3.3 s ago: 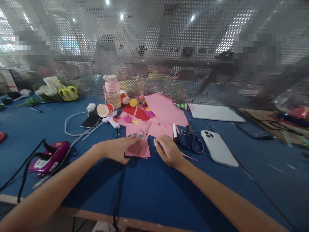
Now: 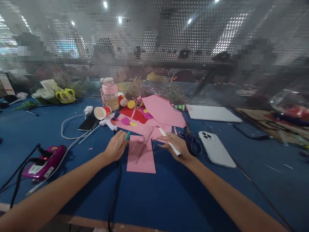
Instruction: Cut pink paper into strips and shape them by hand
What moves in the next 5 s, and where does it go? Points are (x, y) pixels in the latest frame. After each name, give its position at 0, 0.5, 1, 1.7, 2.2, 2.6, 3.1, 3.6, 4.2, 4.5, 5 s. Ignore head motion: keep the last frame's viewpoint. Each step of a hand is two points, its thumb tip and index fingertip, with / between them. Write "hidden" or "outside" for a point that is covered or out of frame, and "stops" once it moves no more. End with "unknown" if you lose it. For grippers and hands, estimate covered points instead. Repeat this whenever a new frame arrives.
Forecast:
small pink paper rectangle: (141, 153) (141, 154) (136, 154) (135, 145) (135, 146) (135, 147) stops
clear triangular ruler: (141, 143) (141, 147) (136, 148) (135, 142) (133, 143) (134, 144) (137, 146) (138, 145) stops
white marker pen: (170, 142) (159, 144) (160, 142) (157, 146) (151, 156) (153, 156) (155, 158) (176, 146) (179, 140) (177, 139) (172, 140)
black marker cap: (133, 154) (130, 150) (134, 159) (132, 150) (133, 151) (132, 148) (131, 145) (134, 146) stops
left hand: (128, 138)/(130, 143) (137, 160)/(137, 138) (138, 180)/(142, 149) (138, 162)/(139, 141) (135, 161)/(137, 144) (138, 163)/(140, 145) (135, 157)/(138, 135) (138, 160)/(140, 136) (141, 166)/(141, 136) stops
right hand: (161, 145)/(160, 142) (149, 163)/(153, 146) (151, 148)/(154, 144) (151, 150)/(151, 148) (142, 166)/(140, 144) (143, 163)/(144, 153) (148, 158)/(140, 148) (170, 140)/(166, 147) (178, 133)/(174, 140) (182, 132)/(170, 136) (176, 131)/(166, 137)

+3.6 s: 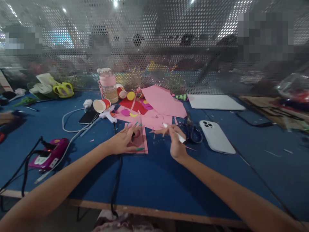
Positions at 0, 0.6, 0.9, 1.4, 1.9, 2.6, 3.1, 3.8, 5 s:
white marker pen: (175, 133) (179, 129) (178, 128) (172, 128) (170, 129) (170, 127) (170, 127) (170, 127) (161, 115)
left hand: (138, 149)/(140, 127) (141, 154)/(140, 126) stops
right hand: (169, 128)/(165, 135) (177, 122)/(173, 129) (181, 120)/(169, 125) (175, 120)/(165, 126) (173, 122)/(162, 128) (174, 119)/(163, 126) (174, 119)/(164, 126) (174, 119)/(164, 127) (152, 112)/(153, 117)

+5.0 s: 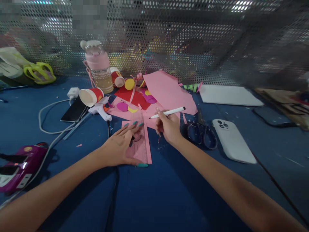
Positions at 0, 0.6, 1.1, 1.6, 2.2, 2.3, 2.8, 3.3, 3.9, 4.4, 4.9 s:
white marker pen: (168, 113) (166, 113) (167, 112) (167, 113) (167, 113) (166, 113) (165, 113) (165, 113) (166, 113) (164, 114) (159, 116)
right hand: (157, 109)/(157, 115) (157, 109)/(157, 116) (160, 108)/(157, 116) (159, 107)/(157, 116) (159, 107)/(158, 116) (159, 108)/(157, 116) (157, 108)/(157, 117) (156, 110)/(155, 117) (158, 109)/(155, 116) (154, 110)/(154, 117) (149, 114)/(151, 119)

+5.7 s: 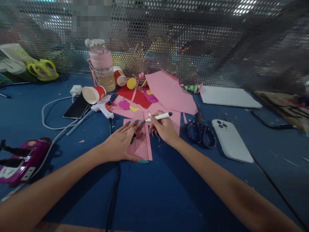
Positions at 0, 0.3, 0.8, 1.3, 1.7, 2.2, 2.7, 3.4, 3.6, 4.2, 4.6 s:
clear triangular ruler: (140, 135) (140, 135) (140, 135) (140, 135) (140, 135) (131, 128) stops
white marker pen: (159, 117) (159, 123) (164, 140) (172, 161) (172, 171) (189, 148) (174, 174) (180, 175) (174, 165) (159, 168) (156, 170)
black marker cap: (133, 139) (133, 139) (132, 137) (132, 137) (132, 136) (127, 132) (135, 137) (140, 151) (139, 149) (136, 148) hidden
left hand: (143, 163)/(142, 127) (143, 162)/(141, 128) (142, 161)/(142, 127) (142, 161)/(143, 125) (141, 160)/(142, 125) (134, 148)/(135, 122) (132, 142)/(136, 141) (137, 151)/(137, 151) (138, 151)/(138, 149) (133, 148)/(134, 149) (130, 153)/(134, 157)
right hand: (149, 114)/(153, 121) (147, 118)/(154, 125) (150, 128)/(156, 134) (151, 142)/(159, 150) (150, 150)/(159, 157) (172, 128)/(169, 135) (177, 137)/(162, 142) (168, 145)/(166, 147) (162, 148)/(161, 145) (150, 161)/(157, 162) (149, 162)/(155, 166)

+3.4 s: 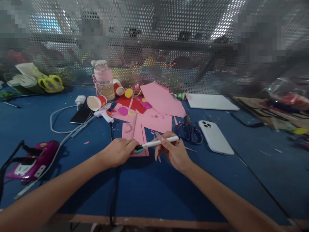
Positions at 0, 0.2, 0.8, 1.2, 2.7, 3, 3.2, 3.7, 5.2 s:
small pink paper rectangle: (135, 139) (135, 139) (135, 139) (135, 139) (134, 138) (132, 129) (137, 131) (143, 145) (129, 127)
clear triangular ruler: (129, 128) (129, 128) (129, 128) (129, 128) (121, 128) (116, 130) (116, 130) (116, 130) hidden
white marker pen: (161, 142) (160, 142) (151, 149) (150, 153) (154, 135) (162, 131) stops
black marker cap: (139, 148) (138, 145) (136, 144) hidden (144, 126) stops
blue-handled scissors: (190, 130) (190, 130) (190, 130) (190, 130) (190, 130) (190, 130) (190, 130) (190, 130) (192, 120)
left hand: (137, 147)/(136, 148) (137, 146)/(137, 146) (133, 145)/(134, 147) (130, 150)/(134, 154) (134, 151)/(135, 132) (132, 143)/(135, 137) (134, 148)/(142, 141) (141, 144)/(132, 119) (129, 133)/(127, 113)
right hand: (160, 138)/(160, 142) (156, 142)/(156, 141) (147, 154)/(154, 158) (147, 156)/(152, 161) (161, 135)/(158, 147) (162, 129)/(154, 140) (158, 129)/(147, 131) (152, 134)/(148, 130) (186, 120)/(187, 122)

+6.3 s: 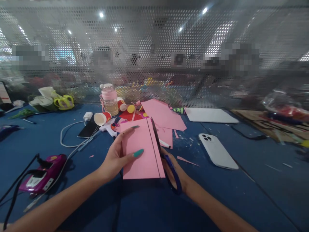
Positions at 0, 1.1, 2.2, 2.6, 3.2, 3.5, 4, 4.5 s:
small pink paper rectangle: (141, 149) (141, 147) (141, 148) (141, 148) (141, 148) (141, 148) (131, 129) (125, 112)
left hand: (139, 152)/(133, 129) (140, 150)/(133, 128) (141, 150)/(134, 129) (141, 149)/(134, 129) (140, 150)/(134, 130) (141, 151)/(135, 130) (133, 136)/(127, 122) (132, 129)/(124, 103)
right hand: (155, 154)/(149, 149) (152, 160)/(148, 152) (154, 163)/(148, 149) unknown

